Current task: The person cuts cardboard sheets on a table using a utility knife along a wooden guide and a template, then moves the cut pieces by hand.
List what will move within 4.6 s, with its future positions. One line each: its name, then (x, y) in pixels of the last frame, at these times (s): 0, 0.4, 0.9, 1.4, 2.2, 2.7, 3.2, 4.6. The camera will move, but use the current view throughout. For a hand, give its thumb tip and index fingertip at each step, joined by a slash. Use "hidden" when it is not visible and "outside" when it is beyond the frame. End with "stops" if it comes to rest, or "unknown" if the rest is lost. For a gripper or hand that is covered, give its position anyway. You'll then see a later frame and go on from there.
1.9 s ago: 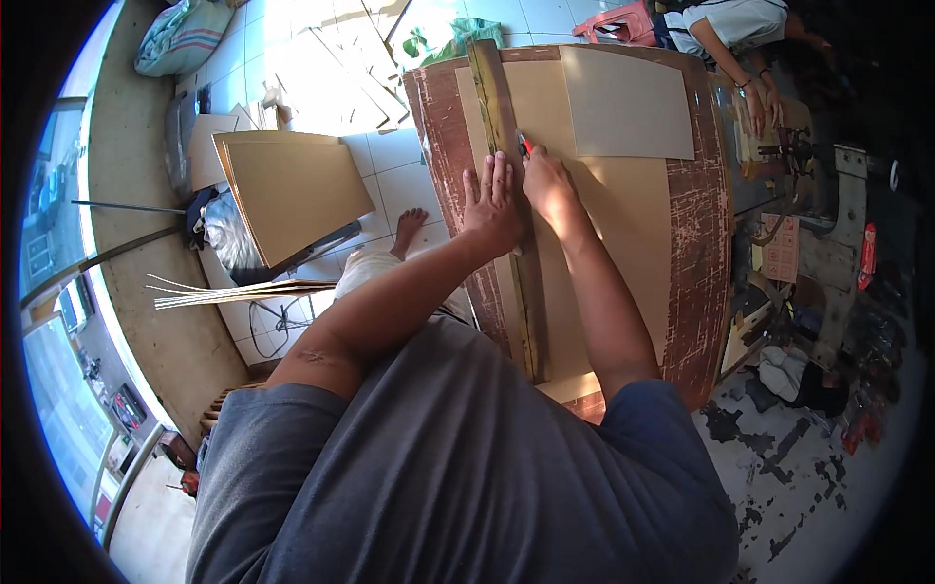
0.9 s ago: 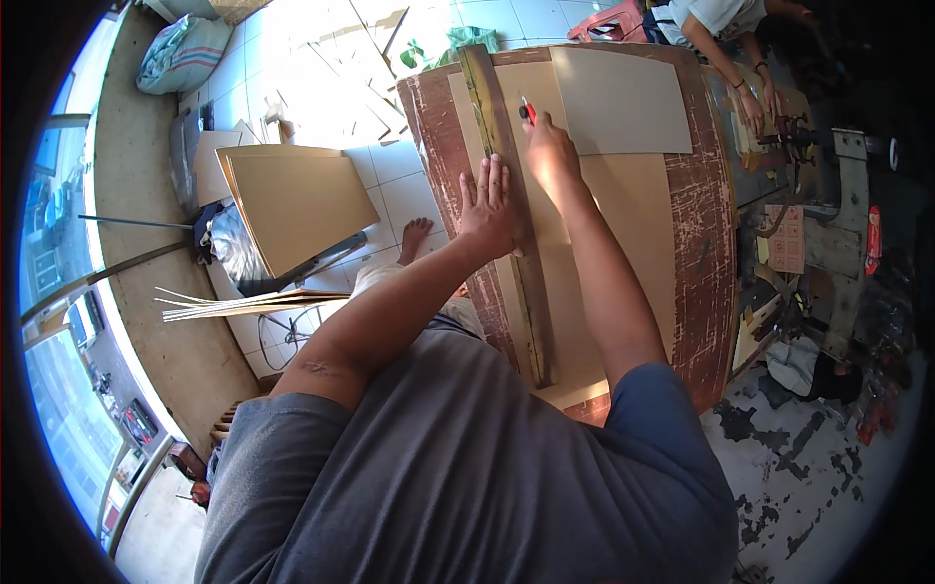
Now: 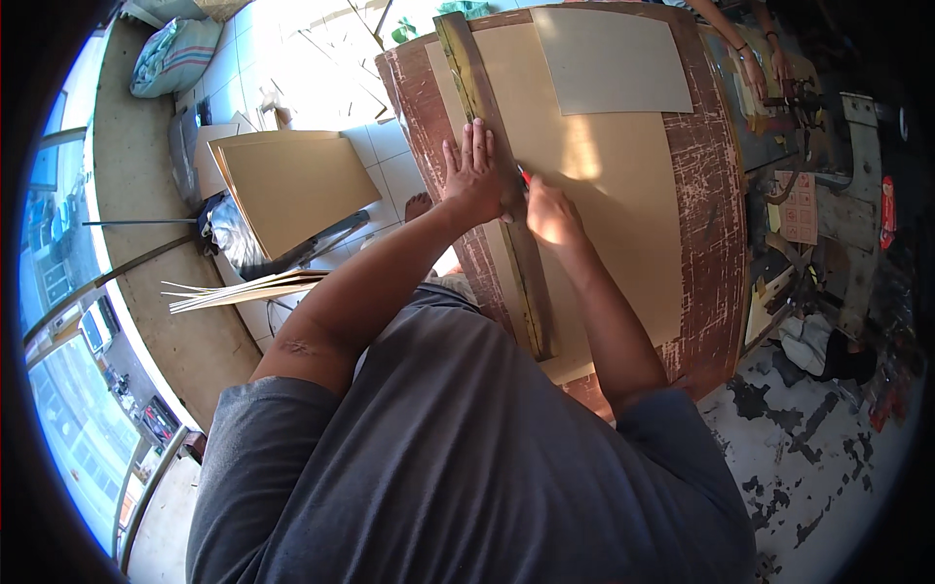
red utility knife: (524, 177) (564, 324) (499, 43) (489, 49) (563, 320) (512, 60) (490, 45) (557, 316)
right hand: (532, 192)/(535, 189) (569, 334)/(578, 331) (500, 51)/(511, 56) (501, 68)/(504, 66) (570, 327)/(580, 325) (510, 72)/(521, 78) (490, 56)/(503, 63) (560, 326)/(567, 322)

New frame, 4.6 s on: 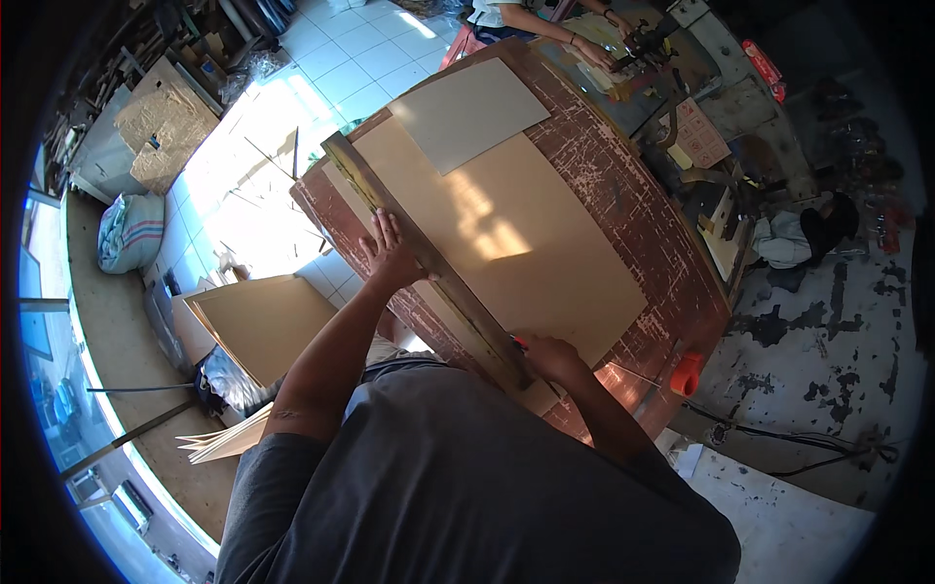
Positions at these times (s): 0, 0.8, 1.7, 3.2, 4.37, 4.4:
red utility knife: (520, 343) (390, 153) (367, 156) (514, 331) (569, 302) (572, 301)
long wooden straightedge: (424, 266) (422, 256) (420, 254) (423, 260) (453, 218) (455, 217)
narrow cardboard strip: (406, 280) (406, 280) (406, 280) (406, 280) (425, 264) (427, 265)
left hand: (437, 281)/(389, 215) (444, 281)/(395, 219) (446, 281)/(398, 223) (420, 256)/(401, 236) (416, 240)/(421, 240) (419, 240)/(423, 240)
right hand: (526, 349)/(534, 345) (396, 162)/(391, 139) (376, 157)/(370, 154) (509, 348)/(523, 346) (550, 308)/(563, 301) (553, 307)/(566, 302)

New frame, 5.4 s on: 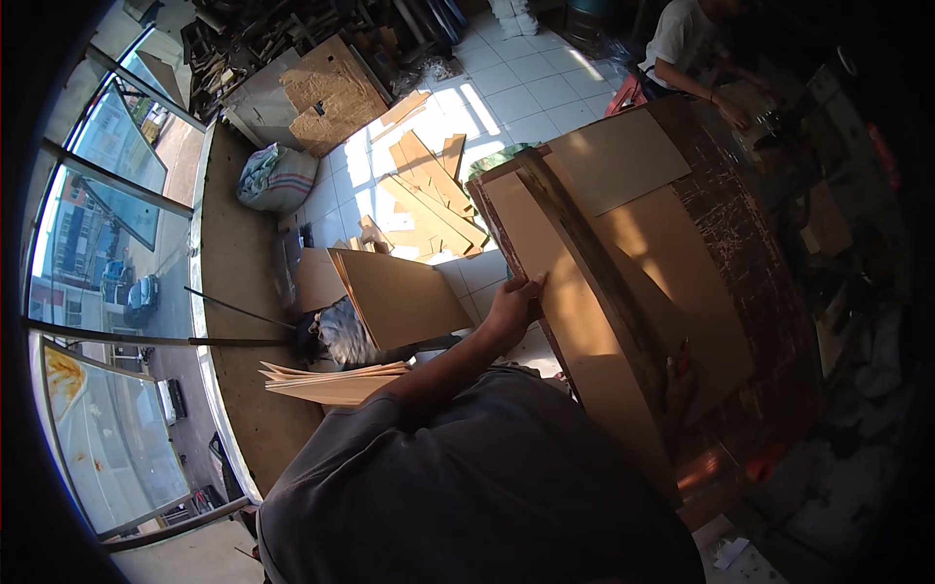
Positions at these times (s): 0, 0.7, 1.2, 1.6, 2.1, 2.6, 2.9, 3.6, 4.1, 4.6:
red utility knife: (682, 358) (682, 356) (681, 352) (685, 360) (680, 366) (667, 383) (659, 423) (656, 512) (676, 499) (686, 488)
long wooden straightedge: (599, 270) (598, 252) (591, 254) (596, 267) (594, 268) (584, 273) (594, 296) (710, 385) (727, 386) (720, 379)
narrow cardboard strip: (580, 314) (622, 339) (561, 301) (432, 227) (409, 162) hidden hidden hidden hidden hidden
wide brown cardboard sheet: (660, 280) (660, 280) (660, 280) (660, 280) (660, 280) (660, 280) (652, 278) (649, 277) (649, 284) (469, 215)
left hand: (540, 278)/(551, 278) (564, 274)/(580, 267) (488, 244)/(505, 235) (352, 185)/(362, 181) (421, 151)/(422, 150) (531, 253)/(542, 242) (538, 246)/(548, 242) (554, 212)/(562, 208) (513, 149)/(518, 144) (220, 134)/(229, 119)
right hand: (670, 358)/(681, 353) (669, 359)/(675, 368) (669, 354)/(674, 364) (673, 359)/(680, 363) (673, 364)/(681, 374) (659, 379)/(660, 396) (648, 417)/(647, 429) (654, 499)/(644, 504) (674, 493)/(667, 493) (687, 482)/(678, 489)

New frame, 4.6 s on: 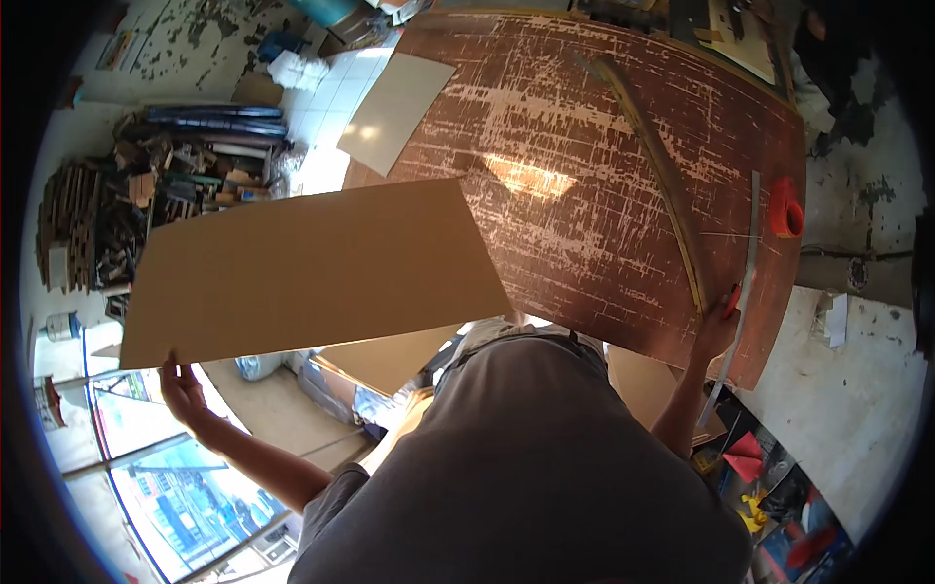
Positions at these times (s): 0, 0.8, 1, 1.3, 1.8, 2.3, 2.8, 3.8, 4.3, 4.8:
red utility knife: (732, 301) (714, 262) (698, 245) (719, 222) hidden hidden hidden hidden hidden hidden
long wooden straightedge: (668, 178) (656, 139) (629, 107) (642, 91) (645, 91) (657, 95) (652, 100) (659, 105) (653, 107) (655, 112)
wide brown cardboard sheet: (314, 270) (247, 357) (298, 349) (323, 347) (335, 347) (364, 344) (381, 348) stops
left hand: (167, 359)/(165, 347) (244, 394)/(235, 394) (297, 369)/(290, 371) (338, 371)/(334, 374) (351, 372)/(347, 373) (389, 365)/(392, 369) (414, 371)/(423, 370) (380, 373)/(363, 379) (369, 369)/(363, 373) (365, 353)/(352, 355)
right hand: (725, 296)/(726, 307) (691, 261)/(721, 255) (674, 240)/(700, 232) (688, 221)/(702, 225) (690, 224)/(701, 232) (689, 238)/(698, 243) (687, 240)/(695, 244) (684, 254)/(691, 256) (679, 258)/(687, 259) (675, 265)/(682, 266)

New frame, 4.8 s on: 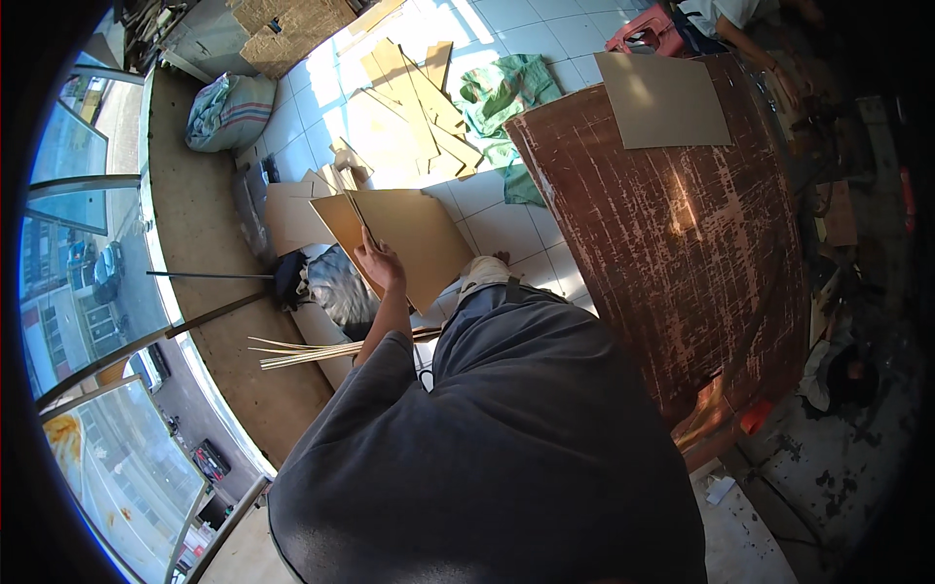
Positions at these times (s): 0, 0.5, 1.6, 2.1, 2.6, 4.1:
long wooden straightedge: (761, 299) (760, 301) (756, 306) (759, 311) (756, 309) (756, 337)
bunch of large cardboard sheets: hidden hidden (323, 218) (328, 213) (337, 217) (332, 120)
left hand: (384, 240)/(366, 231) (376, 242)/(357, 227) (373, 239)/(342, 240) (373, 226)/(342, 223) (372, 227)/(349, 217) (220, 169)/(214, 155)
right hand: (682, 385)/(681, 386) (672, 384)/(673, 384) (683, 385)/(675, 383) (677, 388)/(677, 386) (660, 386)/(672, 386) (718, 393)/(731, 402)

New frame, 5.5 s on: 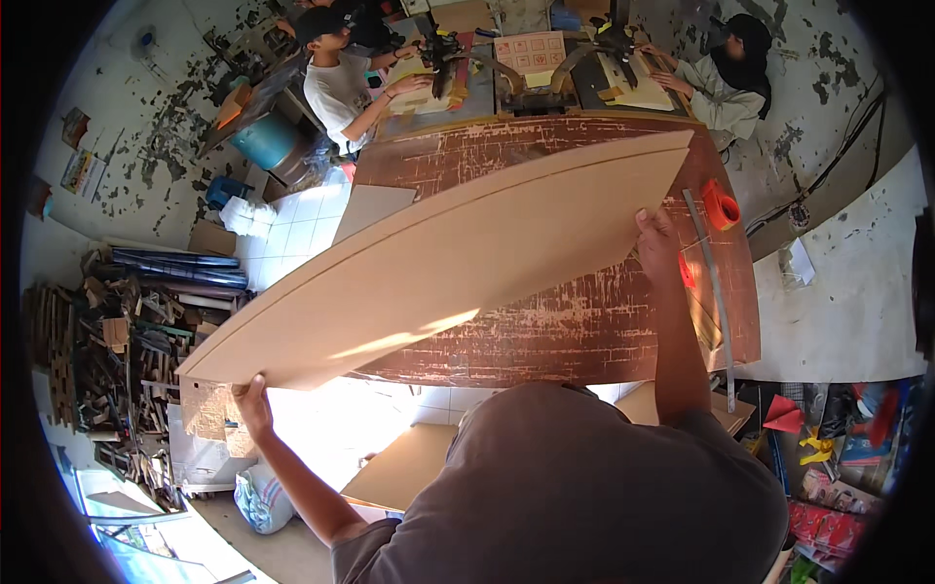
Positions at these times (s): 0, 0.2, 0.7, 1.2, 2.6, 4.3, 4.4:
bunch of large cardboard sheets: (446, 263) (468, 272) (462, 322) (466, 335) (447, 352) (446, 283) (443, 279)
left hand: (260, 377)/(252, 367) (272, 355)/(268, 343) (290, 358)/(291, 351) (250, 372)/(260, 364) (253, 368)/(264, 378) (286, 345)/(299, 331) (284, 343)/(298, 331)
right hand: (641, 212)/(629, 203) (649, 235)/(641, 227) (669, 270)/(660, 263) (696, 277)/(675, 265) (698, 281)/(676, 278) (672, 243)/(671, 233) (673, 240)/(673, 229)

